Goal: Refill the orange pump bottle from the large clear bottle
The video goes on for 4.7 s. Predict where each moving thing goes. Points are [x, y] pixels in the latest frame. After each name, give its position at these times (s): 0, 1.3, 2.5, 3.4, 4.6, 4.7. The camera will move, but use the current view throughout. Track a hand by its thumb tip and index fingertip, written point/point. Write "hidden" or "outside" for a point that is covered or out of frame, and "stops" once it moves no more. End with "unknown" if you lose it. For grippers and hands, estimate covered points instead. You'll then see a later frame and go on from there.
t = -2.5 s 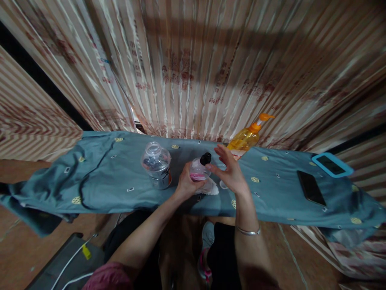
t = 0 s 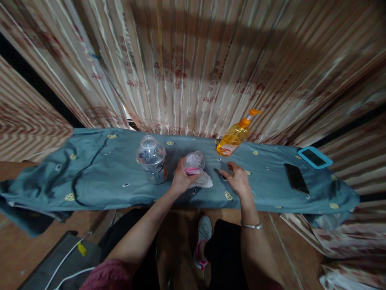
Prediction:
large clear bottle with orange label: [153, 160] [153, 160] [222, 205] [232, 188] [240, 203] [241, 204]
left hand: [199, 174]/[190, 159] [159, 181]/[123, 163] [243, 235]/[227, 195] [199, 171]/[193, 156] stops
right hand: [219, 170]/[222, 164] [196, 177]/[196, 168] [243, 217]/[220, 210] [250, 199]/[243, 194] [260, 233]/[265, 210] [260, 234]/[265, 211]

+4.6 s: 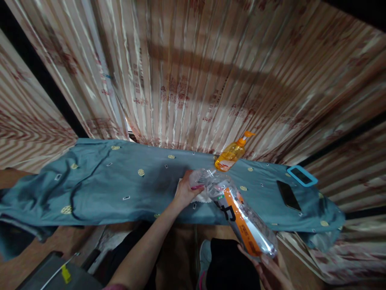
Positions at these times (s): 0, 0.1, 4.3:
large clear bottle with orange label: [242, 217] [243, 218] [252, 226]
right hand: [262, 249]/[265, 226] [262, 250]/[265, 227] [268, 259]/[282, 234]

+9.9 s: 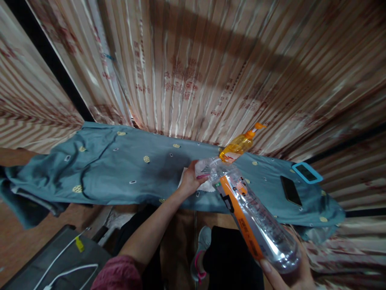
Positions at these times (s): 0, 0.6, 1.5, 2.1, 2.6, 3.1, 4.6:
right hand: [264, 246]/[284, 228] [262, 249]/[284, 230] [258, 253]/[278, 232] [257, 252]/[278, 235] [254, 253]/[278, 236] [255, 254]/[282, 236] [258, 256]/[285, 236]

